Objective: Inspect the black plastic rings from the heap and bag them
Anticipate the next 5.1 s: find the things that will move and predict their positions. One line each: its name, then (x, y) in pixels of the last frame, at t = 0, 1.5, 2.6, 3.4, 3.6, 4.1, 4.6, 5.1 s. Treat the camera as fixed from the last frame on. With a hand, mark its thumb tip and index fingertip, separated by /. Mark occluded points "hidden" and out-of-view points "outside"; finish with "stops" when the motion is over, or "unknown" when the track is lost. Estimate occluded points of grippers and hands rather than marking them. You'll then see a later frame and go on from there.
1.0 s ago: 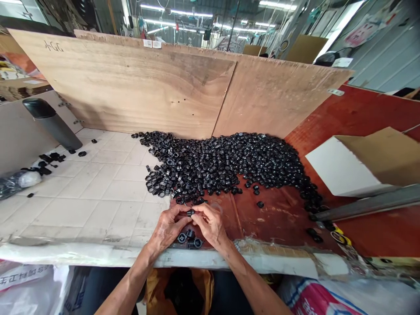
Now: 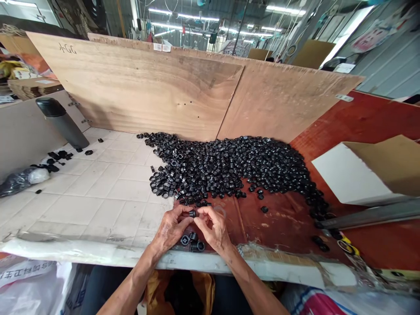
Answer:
left hand: (194, 218)/(195, 213) (184, 212)/(187, 215) (118, 204)/(120, 203) (180, 220)/(184, 217) (186, 214)/(190, 209) (184, 208)/(184, 204) (188, 212)/(192, 210) (198, 219)/(191, 217)

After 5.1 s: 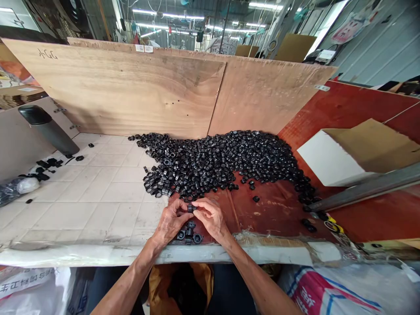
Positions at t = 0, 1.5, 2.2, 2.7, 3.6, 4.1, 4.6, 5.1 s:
black plastic ring: (190, 208) (191, 209) (191, 211) (191, 225) stops
left hand: (193, 213)/(186, 213) (192, 212)/(192, 208) (190, 214)/(193, 210) (182, 206)/(186, 199) (191, 209)/(188, 204) (191, 210)/(188, 203) (194, 212)/(192, 208) (193, 212)/(192, 207)
right hand: (195, 211)/(191, 205) (196, 208)/(196, 217) (194, 214)/(192, 212) (201, 205)/(199, 199) (193, 211)/(192, 203) (195, 209)/(193, 204) (194, 209)/(194, 202) (195, 208)/(196, 214)

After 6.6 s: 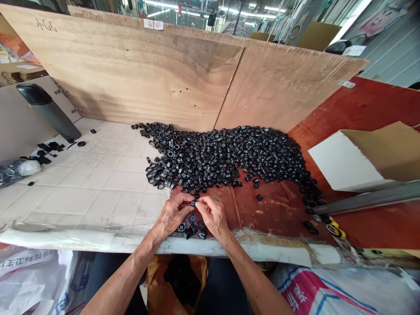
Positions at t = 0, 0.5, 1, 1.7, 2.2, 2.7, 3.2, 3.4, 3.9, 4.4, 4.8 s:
handful of black plastic rings: (192, 227) (192, 227) (195, 227) (196, 250) hidden hidden hidden hidden hidden hidden hidden
left hand: (193, 206)/(194, 201) (193, 207)/(194, 201) (191, 212)/(198, 208) (192, 237)/(199, 241) (167, 210)/(165, 208) (179, 195)/(162, 171) (194, 211)/(181, 189) (187, 210)/(187, 204) (183, 206)/(186, 205) (186, 210)/(187, 212) (151, 211)/(152, 215)
right hand: (198, 204)/(196, 205) (197, 206)/(196, 205) (194, 201)/(201, 211) (200, 238)/(194, 232) (204, 241)/(202, 237) (201, 198)/(210, 182) (201, 203)/(200, 195) (201, 205)/(199, 202) (201, 205)/(199, 201) (198, 209)/(195, 209) (200, 209)/(195, 211)

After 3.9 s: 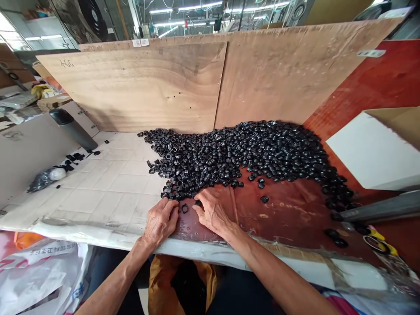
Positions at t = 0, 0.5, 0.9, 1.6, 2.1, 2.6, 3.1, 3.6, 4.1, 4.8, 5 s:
black plastic ring: (199, 204) (191, 205) (193, 208) (194, 205) (192, 207) (191, 207) (188, 207) (187, 210) (187, 209) stops
left hand: (176, 207)/(179, 206) (179, 211)/(182, 214) (145, 211)/(146, 215) (172, 221)/(170, 215) (184, 211)/(181, 212) (186, 212)/(175, 215) (188, 213)/(181, 208) (190, 216)/(188, 207) (190, 216)/(186, 210) (187, 212)/(183, 206) (187, 212)/(186, 205)
right hand: (196, 206)/(193, 203) (192, 211)/(190, 211) (194, 210)/(189, 213) (194, 209)/(194, 206) (193, 211)/(191, 209) (189, 207)/(189, 206) (192, 209)/(188, 205) (192, 207)/(189, 207) (191, 207)/(190, 212) (192, 209)/(189, 205) (191, 209)/(190, 206)

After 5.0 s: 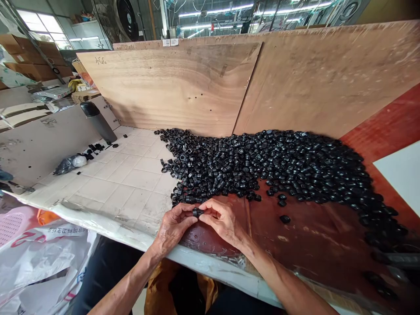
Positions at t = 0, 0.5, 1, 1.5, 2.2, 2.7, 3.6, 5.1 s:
black plastic ring: (198, 213) (198, 217) (197, 218) (196, 213) (197, 214) (197, 216) (200, 234) (200, 234)
right hand: (202, 216)/(200, 212) (201, 217)/(196, 215) (200, 216)/(194, 216) (197, 219)/(200, 222) (201, 217)/(202, 219) (200, 218)/(199, 217) (208, 210)/(203, 205) (203, 208)/(210, 218)

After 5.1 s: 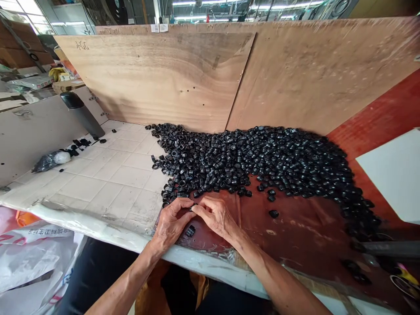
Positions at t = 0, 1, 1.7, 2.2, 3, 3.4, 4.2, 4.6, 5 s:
black plastic ring: (193, 208) (192, 206) (189, 205) (202, 236) stops
left hand: (193, 212)/(193, 206) (194, 211)/(193, 206) (193, 211)/(193, 206) (193, 210)/(192, 209) (185, 205)/(187, 203) (184, 205)/(187, 196) (189, 206)/(190, 194) (192, 206)/(193, 201) (192, 207)/(189, 200)
right hand: (193, 205)/(200, 215) (197, 205)/(194, 209) (196, 209)/(199, 212) (199, 204)/(193, 195) (196, 210)/(189, 206) (199, 209)/(195, 206) (201, 207)/(194, 200) (198, 208)/(195, 207) (198, 204)/(194, 200)

